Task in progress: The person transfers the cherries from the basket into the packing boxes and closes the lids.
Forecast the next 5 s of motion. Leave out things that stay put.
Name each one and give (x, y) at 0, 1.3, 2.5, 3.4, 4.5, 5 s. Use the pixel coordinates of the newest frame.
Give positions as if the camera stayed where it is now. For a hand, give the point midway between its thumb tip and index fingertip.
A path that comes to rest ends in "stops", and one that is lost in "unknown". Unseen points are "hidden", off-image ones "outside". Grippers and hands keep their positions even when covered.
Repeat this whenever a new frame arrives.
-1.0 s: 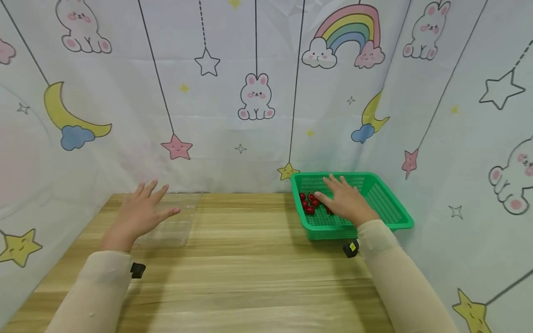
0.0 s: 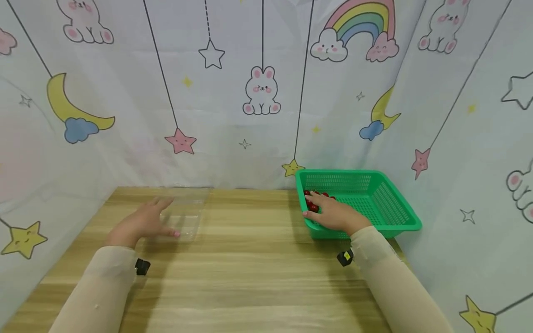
clear plastic clamshell box: (183, 216) (224, 213) (242, 214) stops
red cherry: (335, 208) (335, 208) (335, 208) (335, 208) (330, 197) (296, 187)
left hand: (175, 214) (219, 213) (233, 209) (225, 215) stops
right hand: (298, 203) (298, 201) (304, 193) (327, 201) (324, 190) (288, 185)

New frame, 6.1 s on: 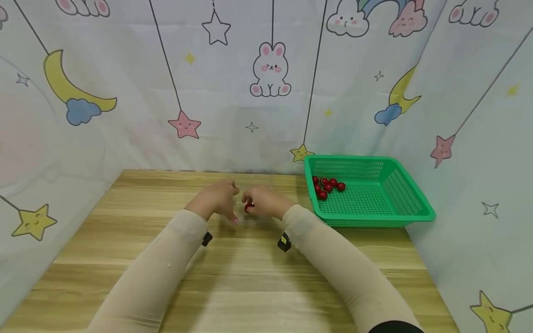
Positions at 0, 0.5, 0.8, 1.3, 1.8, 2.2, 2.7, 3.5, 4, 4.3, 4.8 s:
red cherry: (341, 187) (341, 187) (341, 187) (341, 187) (341, 187) (341, 187) (341, 188) (341, 180) (311, 165) (281, 178) (257, 205)
right hand: (241, 206) (240, 210) (245, 202) (279, 176) (316, 166) (327, 175) (331, 186) (332, 180) (303, 166) (274, 178) (253, 206)

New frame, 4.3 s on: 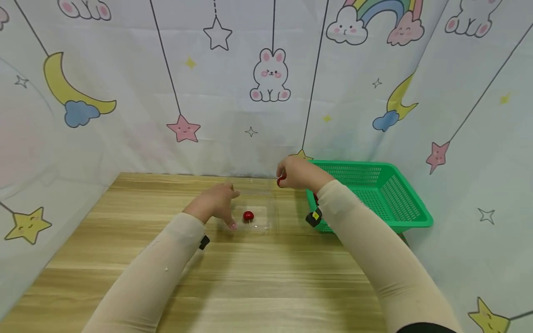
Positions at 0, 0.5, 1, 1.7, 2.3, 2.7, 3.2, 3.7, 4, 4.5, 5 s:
red cherry: (281, 182) (256, 210) (248, 219) stops
red cherry: (331, 187) (331, 187) (331, 187) (331, 187) (331, 187) (331, 187) (330, 187) (331, 188) (332, 184) (319, 165) (283, 180)
right hand: (273, 182) (252, 210) (246, 218) (264, 190) (311, 174) (318, 180) (320, 186) (323, 190) (323, 185) (311, 167) (277, 183)

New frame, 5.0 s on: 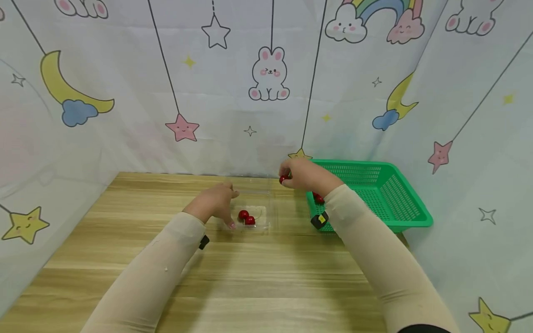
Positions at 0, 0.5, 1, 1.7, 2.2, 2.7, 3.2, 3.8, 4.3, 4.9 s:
red cherry: (282, 179) (257, 209) (243, 220) (236, 222) stops
red cherry: (325, 193) (325, 193) (325, 193) (325, 193) (325, 193) (325, 193) (325, 193) (325, 193) (322, 187) (299, 176)
right hand: (276, 182) (253, 210) (245, 220) (253, 208) (292, 181) (313, 176) (316, 187) (317, 190) (315, 186) (292, 177)

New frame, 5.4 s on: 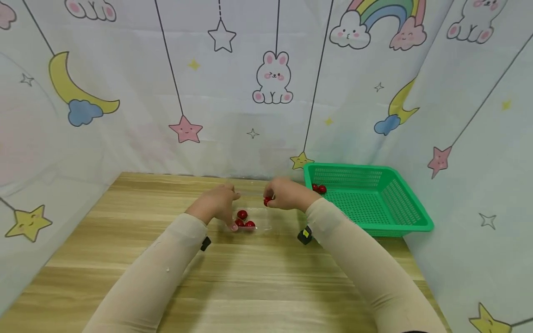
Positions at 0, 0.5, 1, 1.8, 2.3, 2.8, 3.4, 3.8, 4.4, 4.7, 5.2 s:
red cherry: (267, 200) (255, 214) (250, 219) (253, 223) stops
red cherry: (321, 190) (321, 190) (321, 190) (321, 190) (321, 190) (321, 190) (322, 189) (323, 190) (328, 183) (316, 171) (287, 182)
right hand: (262, 203) (251, 215) (246, 219) (286, 175) (315, 177) (318, 185) (314, 189) (314, 194) (318, 182) (307, 174) (280, 184)

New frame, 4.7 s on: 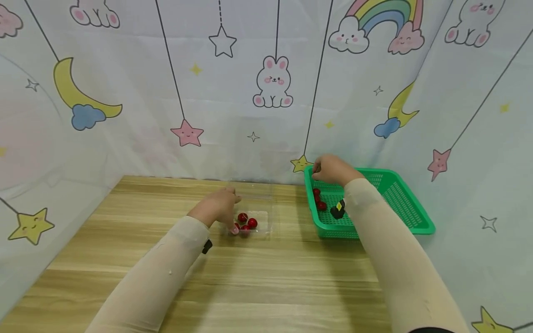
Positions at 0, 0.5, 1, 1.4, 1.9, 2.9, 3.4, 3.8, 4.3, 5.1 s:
red cherry: (316, 174) (287, 185) (262, 210) (254, 220) (246, 222) stops
red cherry: (321, 206) (321, 206) (321, 206) (321, 206) (321, 206) (321, 206) (321, 206) (322, 207) (322, 206) (309, 181)
right hand: (308, 177) (280, 187) (257, 213) (252, 224) (249, 222) (308, 187) (313, 199) (313, 206) (314, 207) (303, 181)

